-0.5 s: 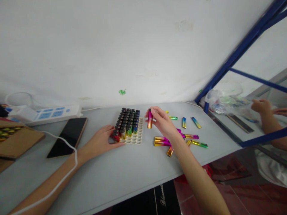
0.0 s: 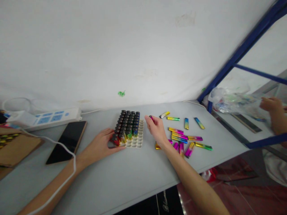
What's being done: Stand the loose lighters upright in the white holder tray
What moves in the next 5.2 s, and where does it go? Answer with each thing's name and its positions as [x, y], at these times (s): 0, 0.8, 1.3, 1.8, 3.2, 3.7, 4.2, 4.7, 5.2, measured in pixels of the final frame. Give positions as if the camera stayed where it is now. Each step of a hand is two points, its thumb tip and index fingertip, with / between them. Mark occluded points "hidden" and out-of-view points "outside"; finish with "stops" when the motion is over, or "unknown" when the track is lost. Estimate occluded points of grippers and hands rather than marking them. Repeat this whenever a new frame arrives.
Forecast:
pink and gold lighter: [152, 121] [148, 117] [142, 116] stops
pink and gold lighter: [181, 149] hidden hidden hidden [180, 149] [180, 141] [164, 110] [156, 114] [147, 120]
right hand: [145, 115]/[150, 126] [144, 115]/[143, 117] [140, 117]/[141, 118] [144, 120]/[141, 117] [178, 146]/[179, 139] [175, 140]/[174, 136] [157, 103]/[159, 114] [150, 110]/[153, 117] [143, 116]/[149, 124]

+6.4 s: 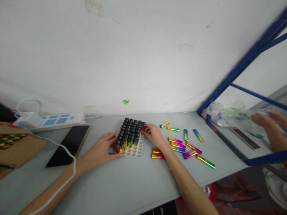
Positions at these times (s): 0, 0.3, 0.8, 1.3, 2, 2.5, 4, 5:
pink and gold lighter: [158, 156] [158, 156] [158, 156] [158, 156] [158, 156] [158, 156] [159, 155] [147, 132]
left hand: [125, 154]/[119, 146] [124, 153]/[119, 142] [123, 152]/[118, 143] [125, 155]/[120, 142] [124, 154]/[119, 140] [123, 152]/[119, 140] [124, 151]/[116, 144] [124, 153]/[119, 142]
right hand: [143, 132]/[142, 131] [143, 133]/[143, 131] [144, 134]/[145, 132] [144, 143]/[144, 132] [142, 146]/[144, 132] [141, 144]/[142, 132] [164, 156]/[161, 150] [147, 123]/[146, 125]

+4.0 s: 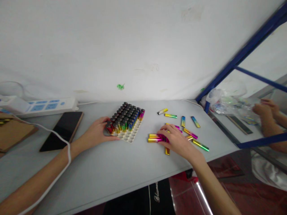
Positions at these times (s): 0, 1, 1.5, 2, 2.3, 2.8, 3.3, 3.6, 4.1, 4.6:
pink and gold lighter: [155, 140] [143, 118] [151, 116] [150, 115] [147, 119] [141, 119] stops
pink and gold lighter: [156, 136] [156, 136] [156, 136] [156, 136] [156, 136] [156, 136] [156, 136] [152, 125] [157, 115] [154, 116]
right hand: [160, 141]/[158, 136] [142, 108]/[142, 112] [145, 111]/[150, 122] [145, 111]/[147, 119] [143, 114]/[146, 120] [139, 120]/[140, 123] [150, 125]/[153, 121] [147, 127]/[150, 126] [151, 113]/[152, 116] [147, 112]/[149, 122]

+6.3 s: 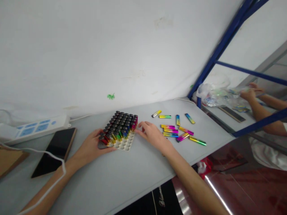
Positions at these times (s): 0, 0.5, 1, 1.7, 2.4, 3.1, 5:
pink and gold lighter: hidden [164, 143] [149, 124] [145, 122] [134, 129] [132, 130] [132, 130]
right hand: [136, 131]/[138, 129] [163, 144]/[162, 136] [146, 117]/[147, 125] [145, 113]/[141, 122] [132, 128]/[137, 130] [158, 125]/[158, 125] unknown

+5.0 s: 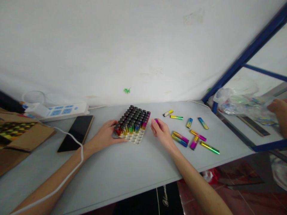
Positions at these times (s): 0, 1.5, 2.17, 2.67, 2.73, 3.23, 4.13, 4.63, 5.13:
pink and gold lighter: [181, 137] [181, 137] [183, 135] [174, 122] [174, 124] [159, 123] [149, 131] [162, 131] [163, 129]

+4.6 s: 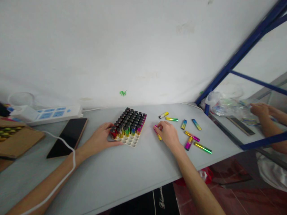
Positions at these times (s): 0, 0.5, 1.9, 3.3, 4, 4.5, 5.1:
silver and gold lighter: [164, 115] [164, 115] [161, 115] [152, 126] [130, 135] [126, 136] [122, 136]
right hand: [154, 126]/[158, 129] [146, 137]/[151, 121] [162, 116]/[157, 115] [152, 120]/[145, 125] [121, 137]/[126, 137] [120, 140]/[124, 138] [145, 138]/[145, 137]

